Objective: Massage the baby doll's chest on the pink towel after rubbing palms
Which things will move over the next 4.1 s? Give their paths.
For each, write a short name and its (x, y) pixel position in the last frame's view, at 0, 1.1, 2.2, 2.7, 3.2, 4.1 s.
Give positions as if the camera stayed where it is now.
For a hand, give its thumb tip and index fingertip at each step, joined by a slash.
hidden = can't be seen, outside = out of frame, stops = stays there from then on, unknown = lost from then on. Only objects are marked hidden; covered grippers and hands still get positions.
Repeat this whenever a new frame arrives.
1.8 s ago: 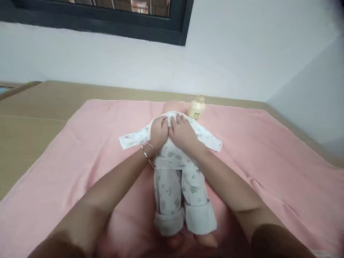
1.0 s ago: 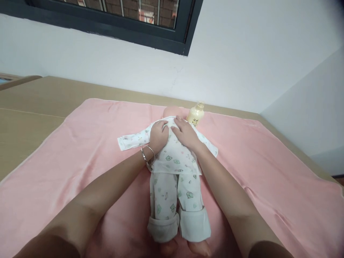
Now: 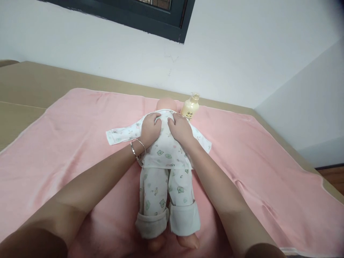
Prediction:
left hand: (158, 120)/(163, 116) (165, 124)/(164, 125) (162, 119)/(162, 124) (162, 119)/(163, 119) (163, 121)/(161, 126) (163, 124)/(162, 128)

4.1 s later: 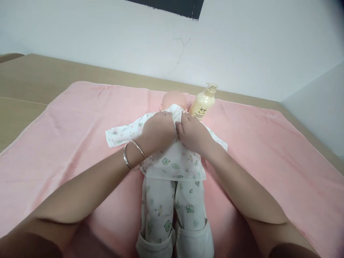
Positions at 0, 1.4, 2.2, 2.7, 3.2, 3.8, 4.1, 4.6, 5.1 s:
left hand: (170, 123)/(169, 127) (169, 118)/(172, 115) (170, 122)/(171, 121) (172, 122)/(169, 125) (173, 126)/(171, 127) (172, 125)/(176, 126) (168, 118)/(174, 114) (168, 118)/(171, 112) (167, 118)/(172, 112)
right hand: (178, 122)/(179, 117) (179, 118)/(180, 123) (175, 121)/(178, 123) (179, 120)/(177, 120) (182, 122)/(177, 125) (179, 117)/(178, 121) (179, 119)/(177, 118) (180, 117)/(177, 113) (180, 117)/(176, 105)

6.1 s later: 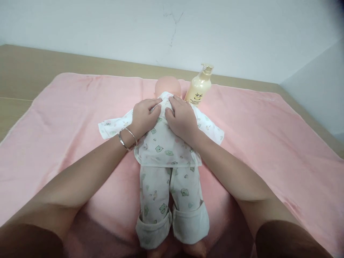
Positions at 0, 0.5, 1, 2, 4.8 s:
yellow lotion pump bottle: (199, 87) (199, 87) (199, 87) (189, 91) (198, 87)
left hand: (158, 105)/(164, 102) (156, 103)/(158, 101) (179, 73)/(180, 76) (160, 41)/(179, 56) unknown
right hand: (169, 108)/(167, 99) (162, 112)/(165, 98) (192, 96)/(178, 99) (195, 84)/(198, 63) unknown

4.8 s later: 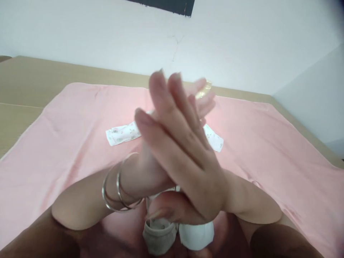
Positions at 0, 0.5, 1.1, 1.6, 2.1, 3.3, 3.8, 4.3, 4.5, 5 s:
baby doll in white patterned pajamas: (173, 189) (173, 189) (173, 189) (174, 164) stops
right hand: (125, 214)/(121, 116) (139, 205)/(136, 114) (141, 199)/(137, 120) (167, 120)/(163, 110) (168, 127)/(165, 114) (173, 114)/(172, 106) (172, 119)/(177, 110) (174, 119)/(179, 120) (176, 116)/(178, 119) (176, 117)/(175, 117)

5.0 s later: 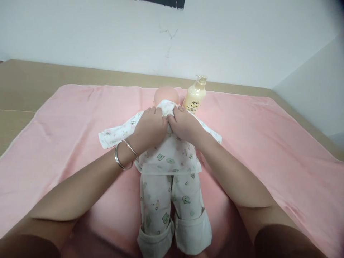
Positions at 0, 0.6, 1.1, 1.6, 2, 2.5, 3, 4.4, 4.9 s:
left hand: (164, 119)/(163, 125) (161, 110)/(160, 118) (164, 121)/(164, 125) (166, 120)/(164, 123) (163, 114)/(160, 120) (163, 113)/(158, 119) (162, 114)/(159, 119) (161, 122)/(159, 127) (164, 120)/(161, 126)
right hand: (170, 116)/(170, 116) (168, 114)/(171, 110) (168, 113)/(170, 109) (170, 110)/(173, 115) (168, 116)/(169, 115) (169, 117)/(172, 113) (169, 113)/(173, 107) (171, 114)/(170, 113) (170, 114)/(169, 113)

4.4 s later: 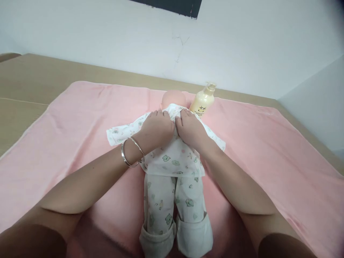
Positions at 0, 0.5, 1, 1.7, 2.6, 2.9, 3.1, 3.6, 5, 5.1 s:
yellow lotion pump bottle: (203, 101) (203, 101) (203, 101) (203, 101) (203, 101) (203, 101) (203, 101) (203, 101) (196, 104) (194, 104)
left hand: (168, 124)/(166, 128) (171, 122)/(168, 127) (170, 123)/(169, 128) (170, 114)/(167, 119) (168, 113)/(168, 115) (168, 112)/(169, 116) (168, 113)/(168, 115) (168, 114)/(168, 116) (188, 62)/(204, 73) (185, 65)/(203, 76)
right hand: (179, 117)/(177, 116) (178, 117)/(176, 116) (178, 115)/(176, 112) (177, 115)/(175, 107) (177, 118)/(172, 110) (181, 113)/(179, 99) (173, 118)/(173, 109) (171, 117)/(172, 109) (198, 98)/(199, 82) (196, 98)/(199, 82)

